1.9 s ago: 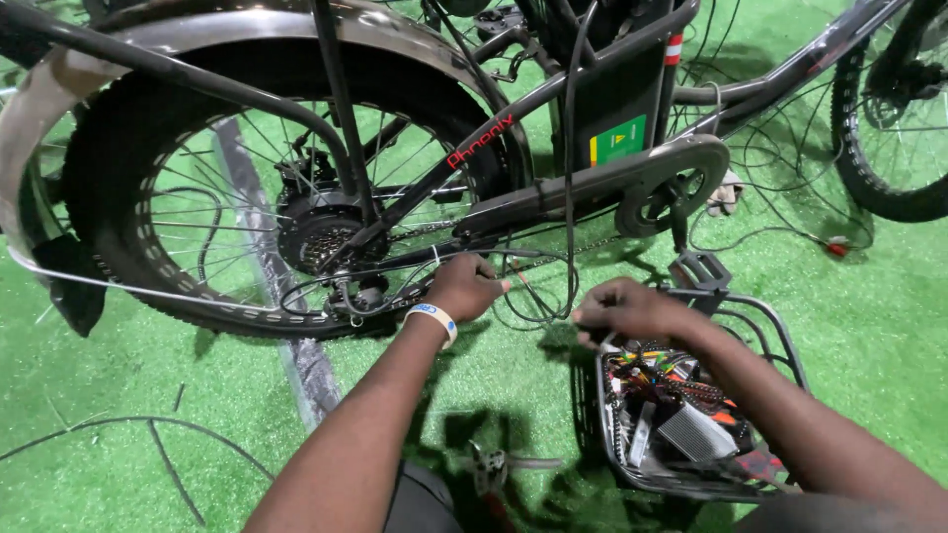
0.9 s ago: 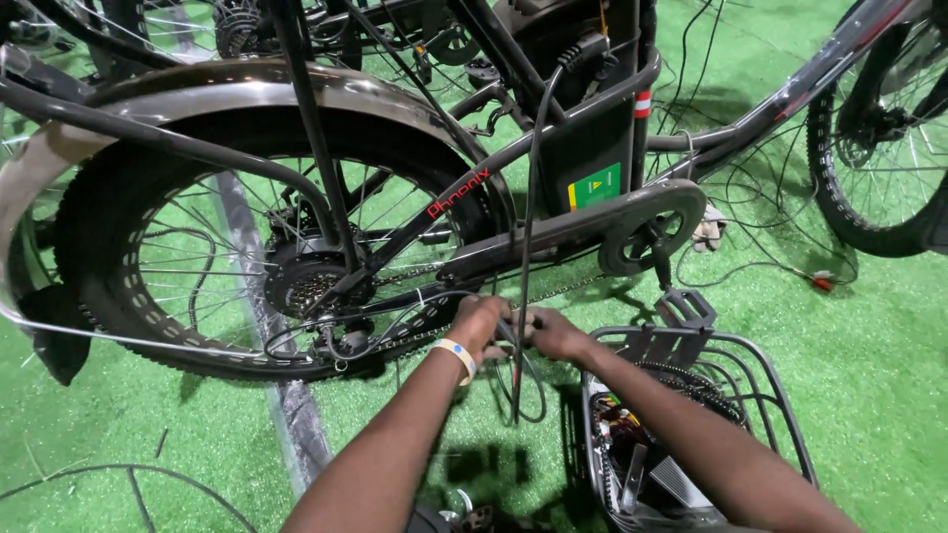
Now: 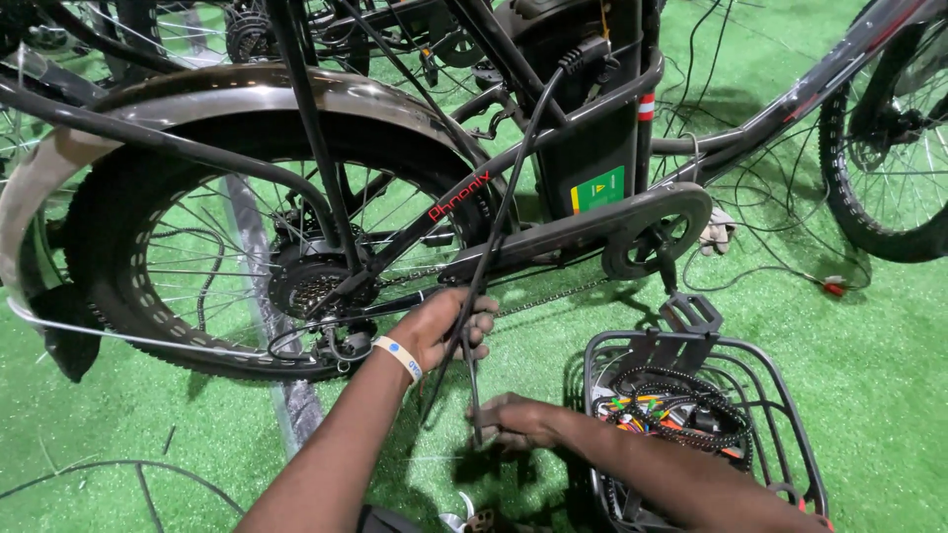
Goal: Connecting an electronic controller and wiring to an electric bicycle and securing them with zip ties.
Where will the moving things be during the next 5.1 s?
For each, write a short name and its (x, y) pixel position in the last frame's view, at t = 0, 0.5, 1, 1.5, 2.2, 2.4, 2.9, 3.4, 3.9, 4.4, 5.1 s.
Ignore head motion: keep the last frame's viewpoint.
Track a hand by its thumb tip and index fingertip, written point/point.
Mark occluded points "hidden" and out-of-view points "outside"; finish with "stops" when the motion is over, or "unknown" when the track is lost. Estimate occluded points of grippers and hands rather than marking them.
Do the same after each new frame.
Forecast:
thick black battery cable with red tip: (486, 259) (484, 249) (489, 249) (543, 251) stops
thin black motor cable: (471, 370) (479, 352) (493, 348) (511, 333) (525, 290) (519, 291) (523, 313) (536, 293) (525, 314) (517, 290) (518, 273)
left hand: (475, 295)/(495, 308) (477, 288)/(490, 292) (476, 286)/(489, 294) (496, 339)/(483, 351) (528, 296)/(530, 283) (530, 276)/(529, 271) (530, 317)/(524, 334) (516, 286)/(520, 298) (513, 317)/(494, 330) (490, 292)/(476, 254) (485, 282)/(471, 240)
right hand: (470, 411)/(472, 433) (461, 385)/(471, 364) (542, 315)/(529, 343) (561, 255)/(564, 252) (549, 269)/(564, 269) (555, 303)/(572, 295) (561, 253)/(559, 262) (578, 253)/(584, 248) (575, 275)/(565, 265) (567, 269)/(572, 253) (597, 261)/(600, 248)

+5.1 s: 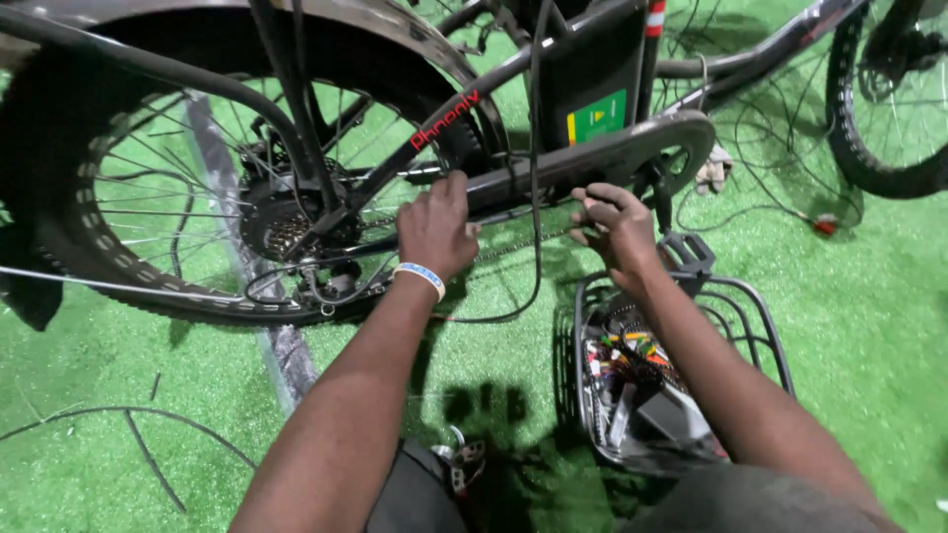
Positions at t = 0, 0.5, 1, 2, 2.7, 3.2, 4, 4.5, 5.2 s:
thin black motor cable: (504, 216) (494, 217) (483, 221) (488, 229) (488, 227) (482, 231) (487, 230) (468, 230) (469, 231)
white zip tie: hidden hidden hidden (499, 260) (478, 279) (495, 274) (483, 259) (480, 229) (479, 233)
left hand: (469, 226)/(453, 180) (458, 230)/(452, 176) (467, 235)/(445, 195) (457, 230)/(450, 216) (457, 233)/(449, 220) (456, 235)/(453, 223) (458, 237)/(460, 219) (454, 229)/(463, 222) (462, 236)/(454, 209)
right hand: (588, 203)/(592, 189) (601, 310)/(600, 311) (618, 327)/(617, 300) (530, 305)/(526, 292) (500, 305)/(494, 291) (514, 322)/(509, 306) (499, 270)/(492, 257) (475, 229)/(478, 225) (487, 233)/(487, 230)

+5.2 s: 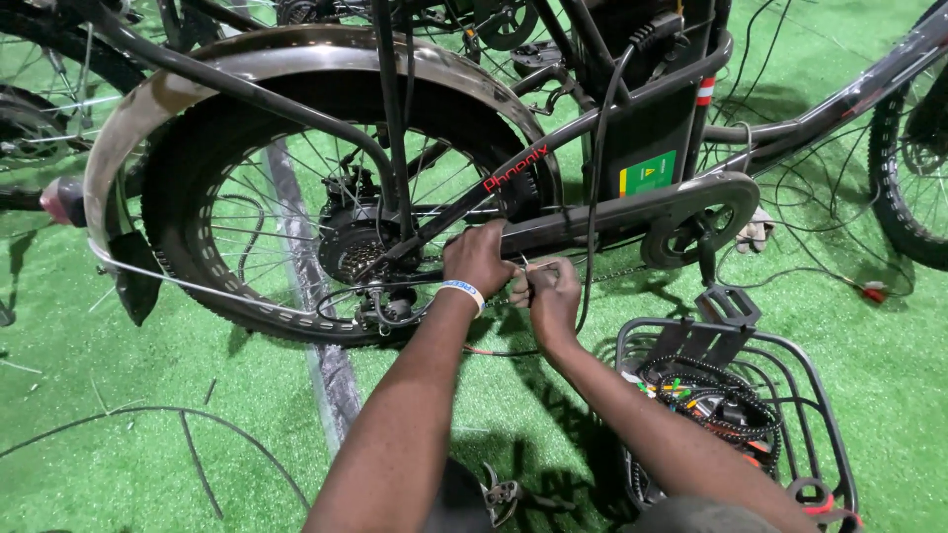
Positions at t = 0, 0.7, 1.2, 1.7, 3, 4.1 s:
left hand: (511, 268)/(504, 244) (524, 280)/(523, 279) (520, 280)/(526, 275) (521, 285)/(526, 281) (525, 287)/(527, 285) (508, 287)/(515, 283)
right hand: (534, 268)/(533, 265) (538, 283)/(534, 281) (531, 299)/(538, 283) (533, 300)/(539, 291) (543, 299)/(542, 286) (541, 300)/(533, 302)

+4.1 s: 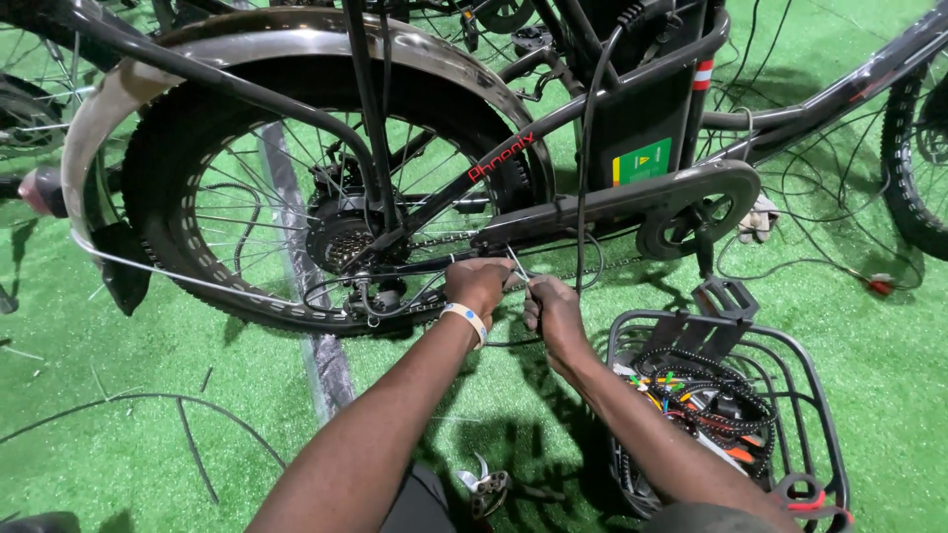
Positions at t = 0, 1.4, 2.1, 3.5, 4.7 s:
right hand: (534, 284)/(527, 286) (511, 275)/(508, 281) (510, 274)/(511, 297) (520, 271)/(510, 293) (522, 267)/(532, 283)

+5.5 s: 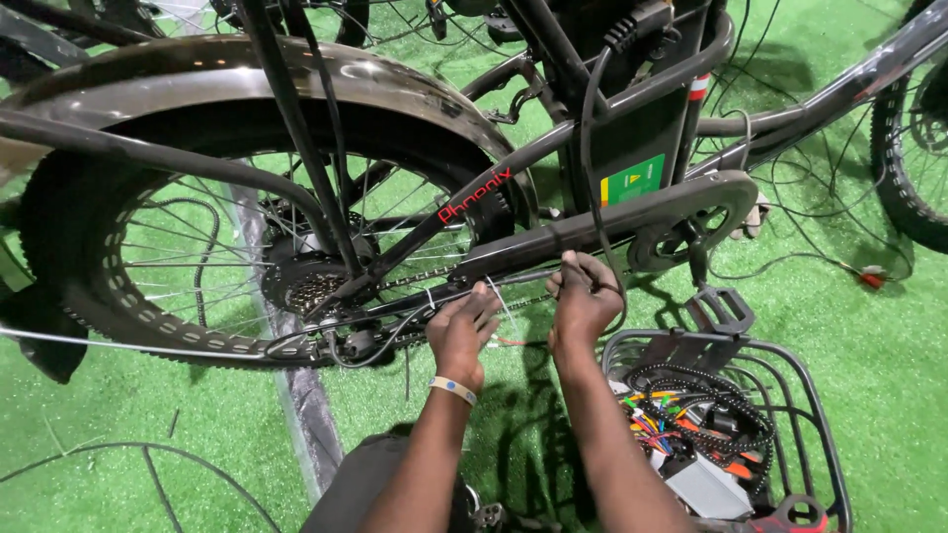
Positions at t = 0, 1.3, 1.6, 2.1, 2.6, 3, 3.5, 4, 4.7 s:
thin black motor cable: (511, 278) (491, 280) stops
white zip tie: (499, 299) (494, 284) (495, 287) (492, 285) (486, 281) (488, 304) (478, 291) (490, 308) (490, 291)
right hand: (575, 256)/(581, 259) (499, 293)/(497, 301) (499, 299)/(499, 308) (499, 294)/(493, 299) (493, 301)/(491, 299) (504, 299)/(495, 292) (479, 275)/(475, 264) (505, 288)/(514, 293) (500, 306)/(488, 312)

